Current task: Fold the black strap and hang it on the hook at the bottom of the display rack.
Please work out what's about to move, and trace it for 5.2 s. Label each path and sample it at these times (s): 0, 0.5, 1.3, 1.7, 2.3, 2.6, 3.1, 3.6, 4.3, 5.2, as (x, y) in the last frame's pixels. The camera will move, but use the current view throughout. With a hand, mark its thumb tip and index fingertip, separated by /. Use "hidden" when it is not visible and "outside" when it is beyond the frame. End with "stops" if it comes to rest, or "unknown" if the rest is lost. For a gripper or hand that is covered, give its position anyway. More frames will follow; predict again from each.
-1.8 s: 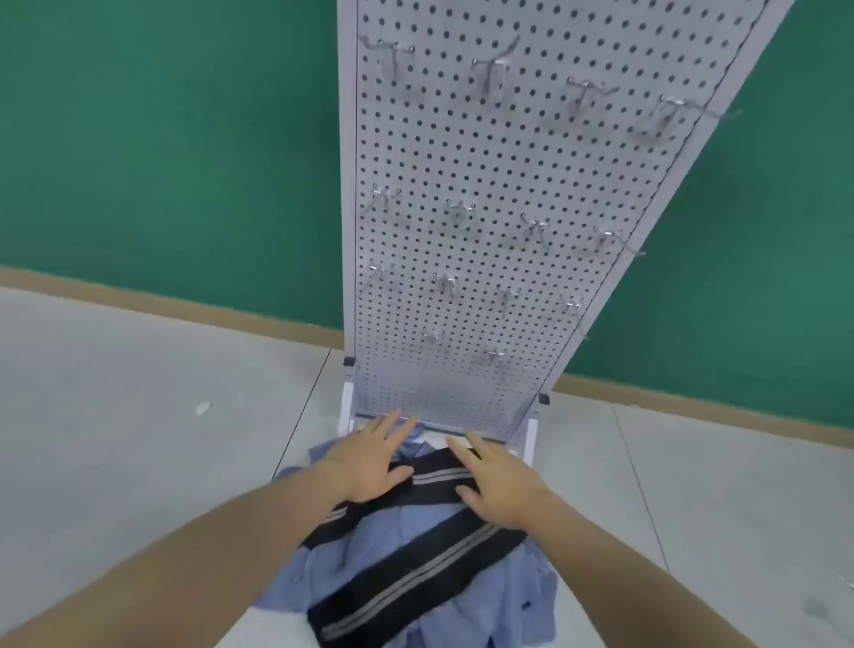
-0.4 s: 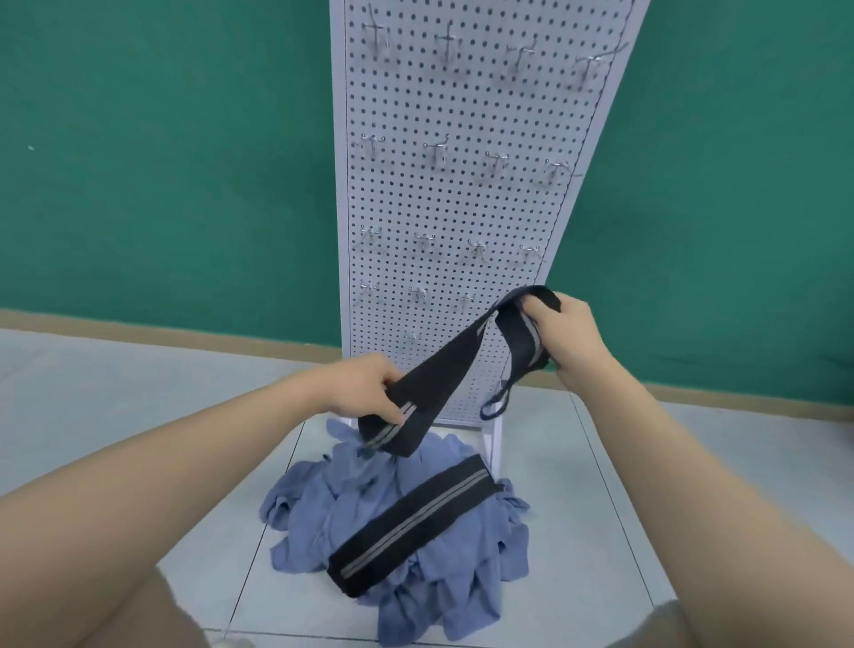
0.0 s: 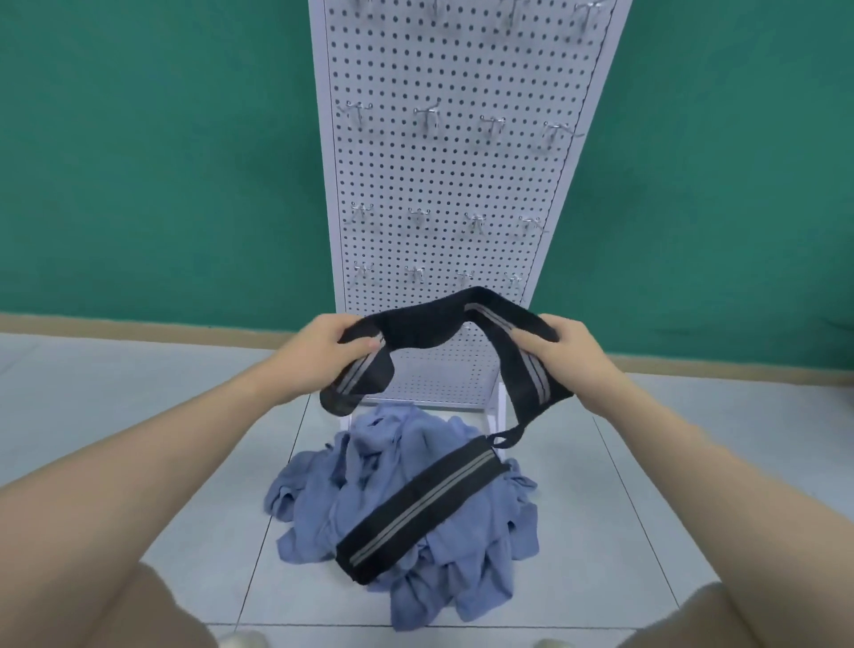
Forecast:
black strap with grey stripes: (440, 318) (424, 373) (425, 369) (421, 383) (434, 346) (449, 375) (452, 332) (413, 324) (454, 369) (427, 353)
left hand: (377, 340)/(378, 346) (438, 381)/(449, 341) (382, 339)/(373, 333) (343, 282)/(337, 278) (419, 306)/(420, 296) (469, 364)/(465, 324) (438, 316)/(444, 335) (393, 298)/(404, 289) (414, 333)/(439, 325) (396, 300)/(399, 303)
right hand: (513, 332)/(516, 342) (428, 353)/(433, 331) (421, 371)/(422, 370) (442, 405)/(432, 406) (442, 319)/(429, 330) (471, 299)/(441, 306) (465, 299)/(445, 302) (425, 343)/(410, 363) (477, 296)/(423, 337) (421, 373)/(407, 371)

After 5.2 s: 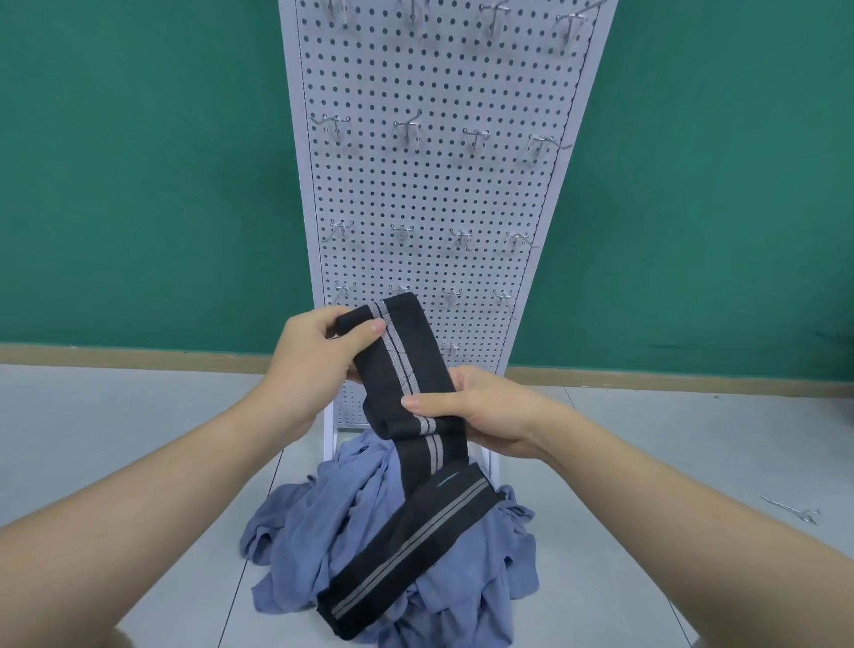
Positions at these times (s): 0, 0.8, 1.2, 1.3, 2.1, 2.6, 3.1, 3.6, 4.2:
black strap with grey stripes: (411, 381) (401, 366) (403, 381) (398, 374) (393, 346) (399, 341) (397, 352) (393, 353) (366, 366)
left hand: (375, 322)/(379, 326) (398, 354)/(397, 349) (387, 357)/(394, 347) (387, 353)/(387, 342) (402, 352)/(382, 332) (400, 359)/(394, 336) (389, 368)/(392, 348) (387, 377)/(392, 350) (374, 377)/(377, 356)
right hand: (404, 404)/(389, 401) (405, 408)/(401, 418) (403, 400)/(397, 398) (400, 389)/(393, 391) (397, 381)/(400, 371) (399, 386)/(402, 369) (395, 392)/(398, 379) (392, 401)/(394, 386) (391, 523)/(399, 481)

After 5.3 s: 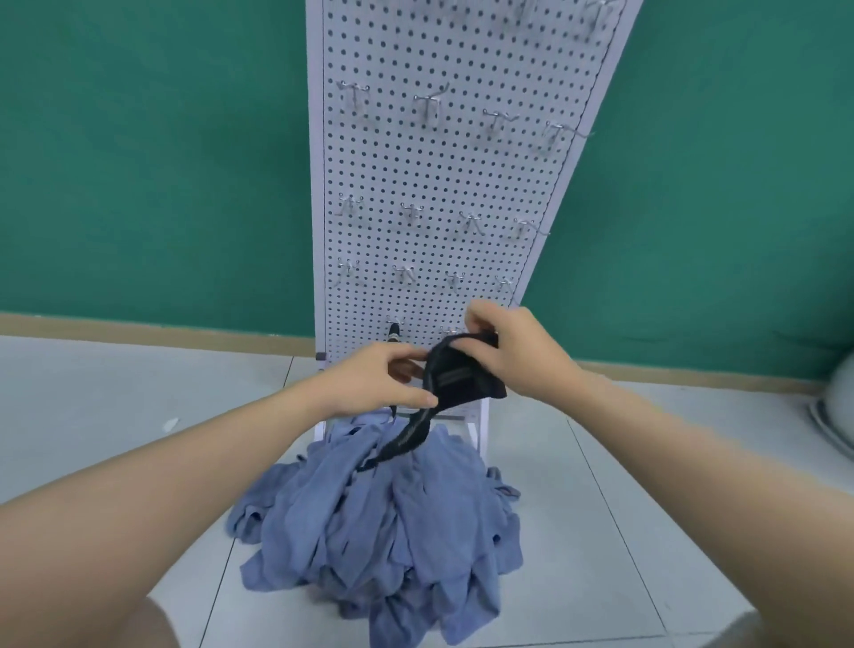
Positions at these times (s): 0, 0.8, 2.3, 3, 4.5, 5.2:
black strap with grey stripes: (456, 378) (453, 362) (449, 328) (451, 323) (437, 396) (425, 353)
left hand: (433, 403)/(437, 357) (388, 334)/(388, 350) (385, 292)/(398, 298) (415, 319)/(421, 329) (443, 340)/(445, 337) (415, 310)/(424, 310)
right hand: (455, 340)/(486, 339) (485, 380)/(495, 380) (473, 353)/(487, 376) (483, 330)/(496, 360) (436, 361)/(429, 346) (434, 374)/(424, 393)

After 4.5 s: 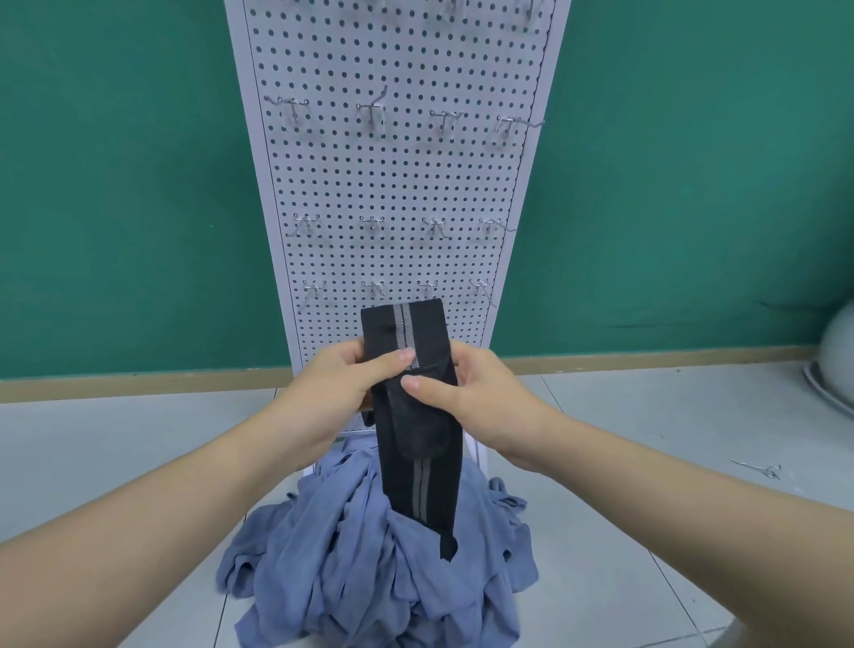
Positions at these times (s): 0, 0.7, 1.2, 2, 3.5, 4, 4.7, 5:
black strap with grey stripes: (418, 414) (388, 372) (404, 392) (429, 387) (455, 350) (489, 335) (489, 350) (486, 355)
left hand: (411, 354)/(415, 351) (377, 326)/(388, 324) (397, 362)/(402, 341) (383, 374)/(414, 340) (427, 366)/(434, 358) (451, 361)/(450, 347) (439, 364)/(443, 354) (435, 366)/(440, 353)
right hand: (407, 378)/(398, 362) (407, 392)/(400, 413) (411, 390)/(390, 407) (431, 379)/(408, 375) (452, 398)/(455, 418) (464, 384)/(464, 401) (451, 394)/(451, 409) (449, 394)/(448, 405)

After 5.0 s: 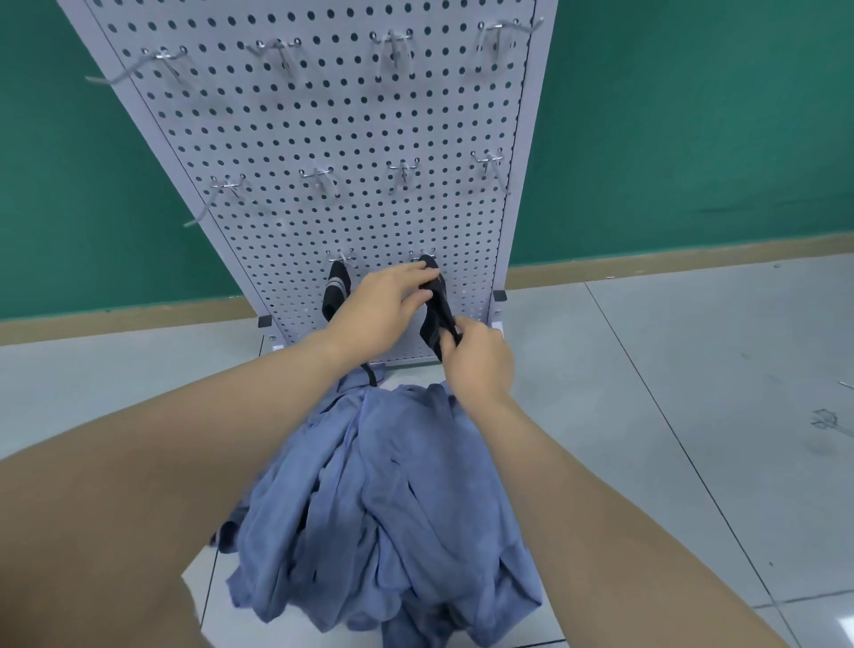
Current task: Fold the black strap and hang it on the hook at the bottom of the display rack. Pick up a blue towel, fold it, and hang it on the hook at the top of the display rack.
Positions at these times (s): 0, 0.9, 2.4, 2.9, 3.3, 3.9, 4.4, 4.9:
black strap with grey stripes: (438, 310) (281, 331) stops
blue towel: hidden (441, 525) (239, 425) (290, 464) (315, 444) (334, 447) (320, 490) (284, 547)
left hand: (424, 292)/(434, 272) (305, 348)/(327, 334) (173, 218)/(230, 290) (254, 359)/(257, 347) (228, 293)/(252, 305) (281, 374)/(268, 372) (259, 435)/(278, 419) (228, 504)/(232, 457)
right hand: (450, 327)/(450, 341) (409, 413)/(415, 434) (209, 324)/(280, 338) (327, 315)/(328, 326) (327, 392)/(338, 370) (387, 306)/(372, 329) (352, 341)/(335, 366) (308, 422)/(347, 424)

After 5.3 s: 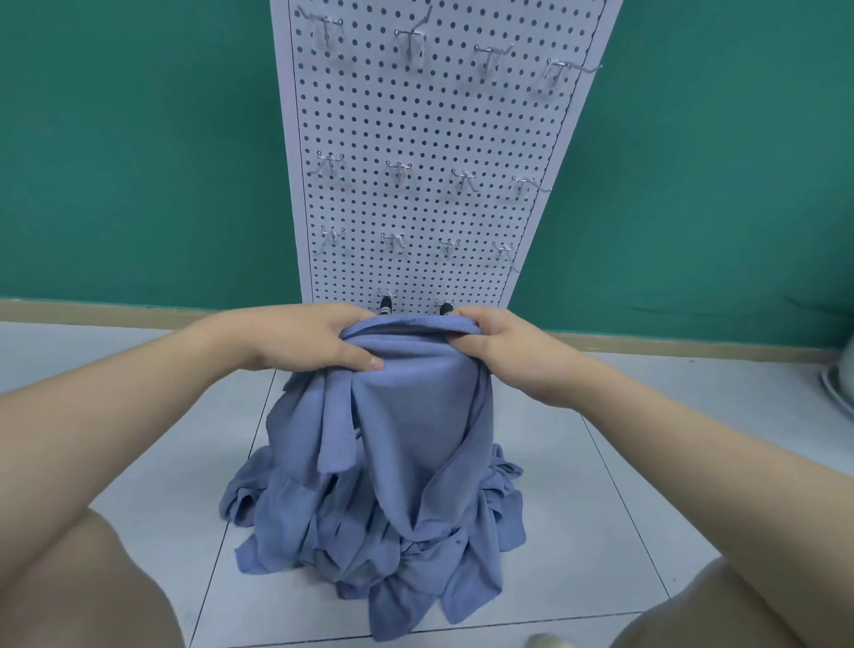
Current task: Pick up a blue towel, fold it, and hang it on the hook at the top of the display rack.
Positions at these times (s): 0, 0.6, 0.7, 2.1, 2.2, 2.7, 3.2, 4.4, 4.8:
blue towel: (400, 421) (408, 432) (401, 425) (445, 387) (443, 386) (418, 385) (442, 387) (393, 375) (401, 364)
left hand: (385, 365)/(402, 357) (374, 386)/(389, 374) (377, 384)/(394, 364) (403, 395)/(407, 389) (406, 355)/(407, 369) (402, 297)/(409, 334) (429, 353)/(438, 354) (371, 280)/(362, 300) (353, 278)/(360, 285)
right hand: (454, 341)/(445, 351) (418, 359)/(415, 363) (423, 351)/(416, 356) (450, 301)/(444, 309) (449, 299)/(443, 308) (424, 328)/(425, 310) (447, 305)/(444, 299) (468, 313)/(466, 330) (477, 319)/(466, 291)

